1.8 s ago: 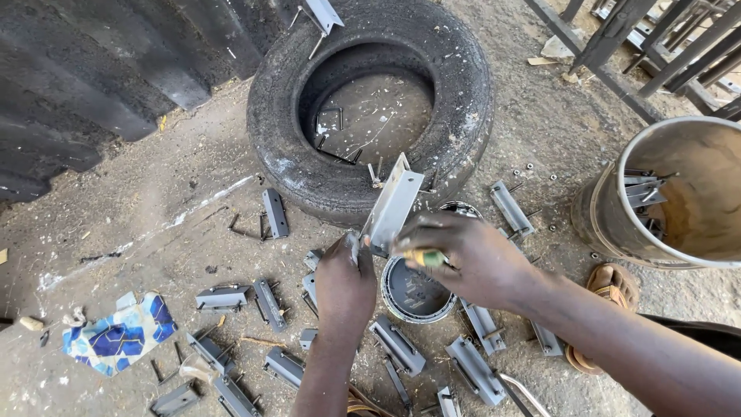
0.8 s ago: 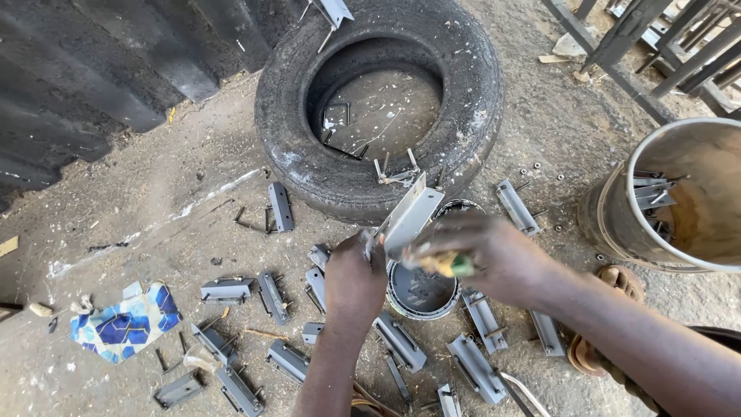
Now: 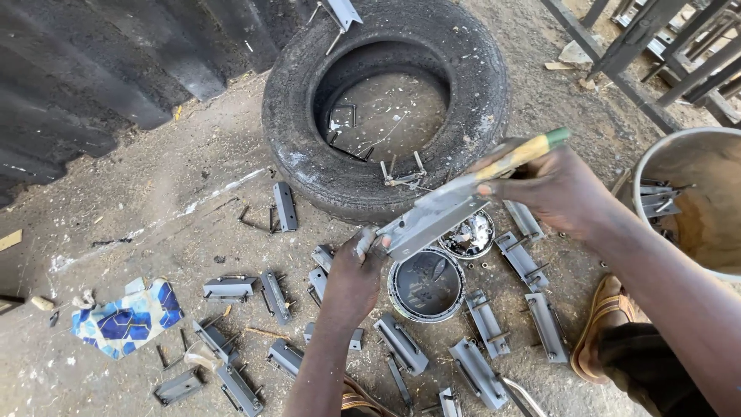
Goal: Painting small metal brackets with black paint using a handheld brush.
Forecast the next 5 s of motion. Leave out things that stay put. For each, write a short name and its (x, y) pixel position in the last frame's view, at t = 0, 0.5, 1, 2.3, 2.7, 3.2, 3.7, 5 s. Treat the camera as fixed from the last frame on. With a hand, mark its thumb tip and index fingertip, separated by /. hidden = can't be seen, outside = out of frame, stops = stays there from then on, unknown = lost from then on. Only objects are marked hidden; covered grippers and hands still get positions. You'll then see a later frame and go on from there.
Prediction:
gray metal angle bracket with holes: (431, 222) (431, 226) (424, 213) (416, 207) (422, 217) (431, 220) (421, 207) (417, 203)
paintbrush with green-tipped wooden handle: (496, 169) (475, 184) (516, 138) (525, 145) (522, 140) (479, 182) (462, 190) (498, 175)
left hand: (381, 249)/(390, 251) (384, 251)/(392, 244) (380, 234)/(386, 235) (374, 227)/(383, 235) (380, 235)/(386, 230) (392, 243)/(396, 245) (383, 234)/(386, 237) (376, 241)/(380, 235)
right hand: (455, 214)/(447, 189) (463, 202)/(477, 176) (505, 153)/(503, 153) (518, 160)/(516, 148) (507, 157)/(503, 147) (469, 209)/(465, 188) (467, 217)/(458, 204) (493, 196)/(477, 179)

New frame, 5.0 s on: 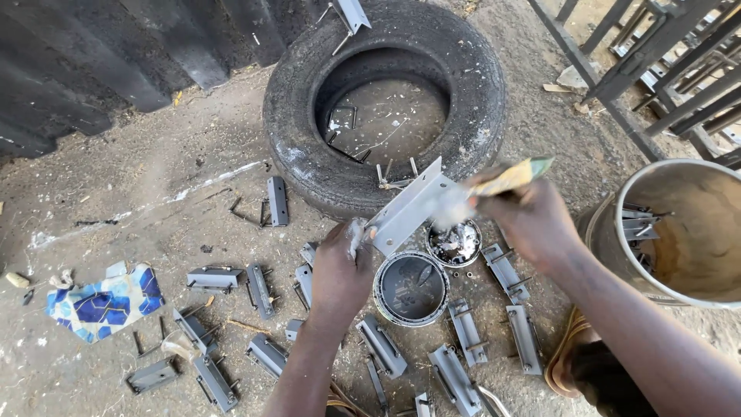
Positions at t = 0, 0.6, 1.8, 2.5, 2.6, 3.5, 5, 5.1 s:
gray metal angle bracket with holes: (409, 208) (417, 218) (422, 215) (412, 206) (412, 206) (413, 213) (419, 224) (416, 220)
paintbrush with green-tipped wooden handle: (487, 188) (488, 188) (533, 155) (556, 131) (546, 135) (531, 160) (475, 204) (473, 194)
left hand: (365, 242)/(370, 237) (376, 244)/(380, 252) (370, 234)/(375, 223) (355, 226)/(361, 236) (356, 228)/(362, 238) (362, 232)/(368, 234) (378, 233)/(379, 230) (377, 229)/(376, 248)
right hand: (482, 207)/(467, 190) (489, 208)/(472, 193) (522, 170)/(521, 162) (552, 147)/(553, 120) (540, 149)/(538, 125) (513, 182)/(504, 166) (472, 218)/(453, 210) (482, 204)/(465, 200)

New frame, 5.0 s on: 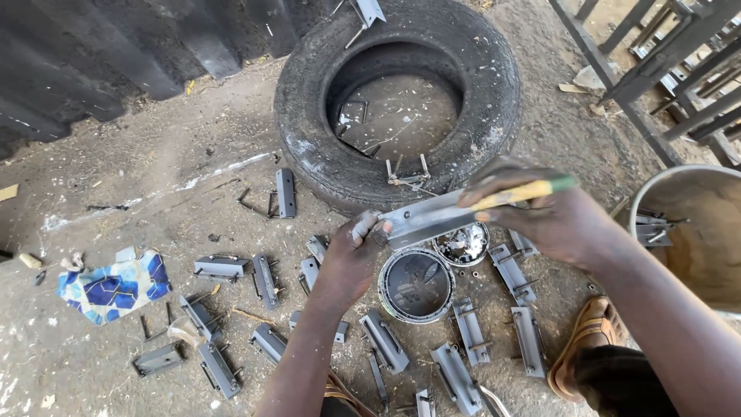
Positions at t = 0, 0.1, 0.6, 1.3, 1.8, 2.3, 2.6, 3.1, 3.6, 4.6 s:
gray metal angle bracket with holes: (431, 219) (429, 215) (430, 222) (427, 214) (385, 190) (433, 267) (438, 280) (445, 256) (445, 243) (408, 287)
paintbrush with green-tipped wooden handle: (492, 200) (489, 191) (479, 199) (539, 155) (534, 171) (445, 233) (443, 249) (473, 209) (473, 214) (469, 215)
left hand: (390, 226)/(390, 223) (389, 222)/(387, 241) (392, 224)/(392, 228) (375, 233)/(382, 235) (337, 219)/(349, 219) (398, 258)/(405, 253) (413, 265)/(415, 253) (400, 235)/(392, 234) (397, 229)/(391, 233) (390, 265)/(388, 277)
right hand: (488, 215)/(468, 206) (498, 201)/(480, 196) (477, 215)/(458, 204) (526, 169)/(528, 155) (538, 180)/(525, 161) (439, 250)/(444, 231) (440, 257)/(441, 256) (456, 235)/(458, 232) (460, 233)/(459, 228) (462, 233)/(458, 207)

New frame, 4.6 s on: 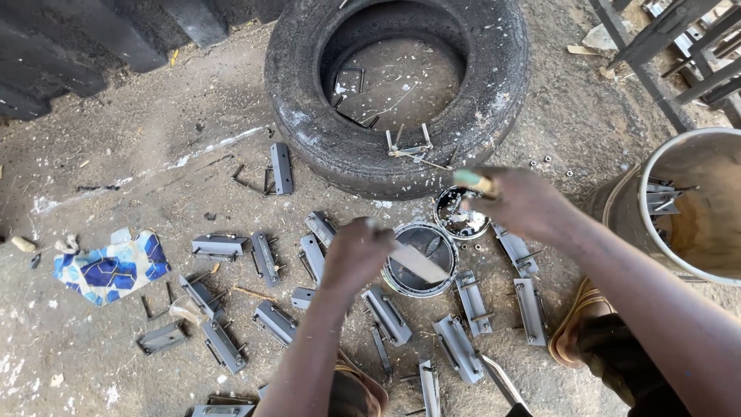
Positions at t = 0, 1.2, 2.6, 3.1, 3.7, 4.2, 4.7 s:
gray metal angle bracket with holes: (415, 262) (320, 146) (423, 168) (429, 176) (435, 177) (437, 172) (419, 160)
paintbrush with green-tipped wooden handle: (480, 186) (459, 138) (515, 169) (504, 168) (507, 176) (496, 199) (493, 222)
metal U-bolt clamp with flat plate: (408, 154) (421, 134) (436, 193) (446, 196) (449, 197) (448, 202) (459, 160)
left hand: (396, 241)/(394, 252) (303, 199)/(310, 196) (363, 190)/(366, 208) (365, 187)/(375, 213) (384, 198)/(384, 215) (391, 207)/(382, 218) (389, 195)/(384, 212)
right hand: (472, 205)/(468, 178) (445, 160)/(450, 149) (476, 175)/(466, 174) (476, 179)/(462, 162) (481, 178)/(464, 176) (472, 208)/(457, 186) (475, 210)/(459, 206)

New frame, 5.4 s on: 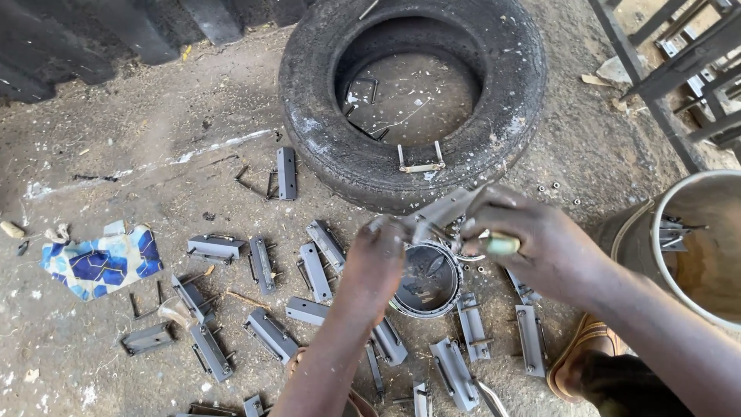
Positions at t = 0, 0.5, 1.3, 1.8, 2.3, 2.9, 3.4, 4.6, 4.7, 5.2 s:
gray metal angle bracket with holes: (445, 212) (444, 210) (439, 215) (440, 240) (430, 220) (373, 219) (360, 203) (363, 196) (365, 194) (399, 221)
paintbrush with green-tipped wooden handle: (496, 247) (494, 224) (501, 213) (472, 230) (465, 244) (512, 225) (427, 262) (420, 307) (431, 281) (531, 208)
metal U-bolt clamp with flat plate: (446, 232) (430, 230) (422, 234) (415, 239) (409, 245) (351, 223) (344, 206) (350, 199) (351, 199) (382, 217)
left hand: (396, 222)/(421, 240) (403, 224)/(414, 248) (419, 243)/(425, 252) (429, 238)/(418, 228) (432, 241)/(446, 245) (359, 229)/(366, 234) (351, 219)/(360, 223) (351, 209)/(364, 215) (355, 212)/(367, 216) (388, 217)/(402, 229)
right hand: (488, 243)/(463, 242) (470, 240)/(477, 188) (473, 216)/(481, 222) (473, 247)/(467, 228) (433, 242)/(430, 255) (473, 186)/(469, 215) (434, 277)/(433, 270) (417, 319)/(418, 300) (432, 293)/(426, 278) (514, 220)/(526, 204)

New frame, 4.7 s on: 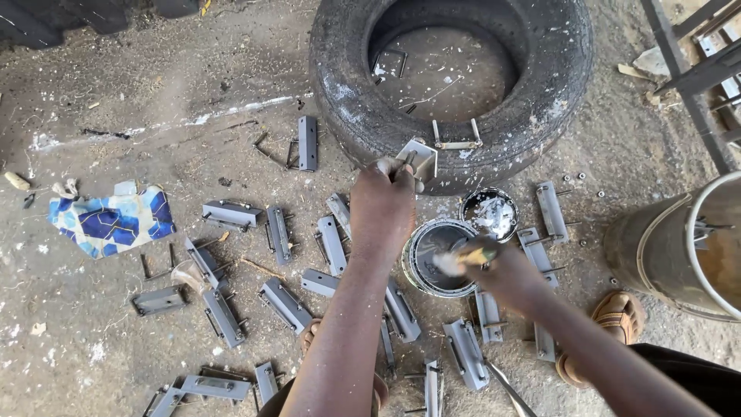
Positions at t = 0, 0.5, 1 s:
gray metal angle bracket with holes: (419, 161) (449, 193) (447, 177)
paintbrush with green-tipped wooden handle: (467, 258) (610, 182) (562, 187)
metal U-bolt clamp with flat plate: (403, 166) (432, 187) (435, 183)
left hand: (408, 179)/(417, 185) (440, 187)/(450, 201) (431, 192)/(444, 203)
right hand: (468, 269)/(461, 255) (590, 193)/(604, 177) (551, 194)/(541, 187)

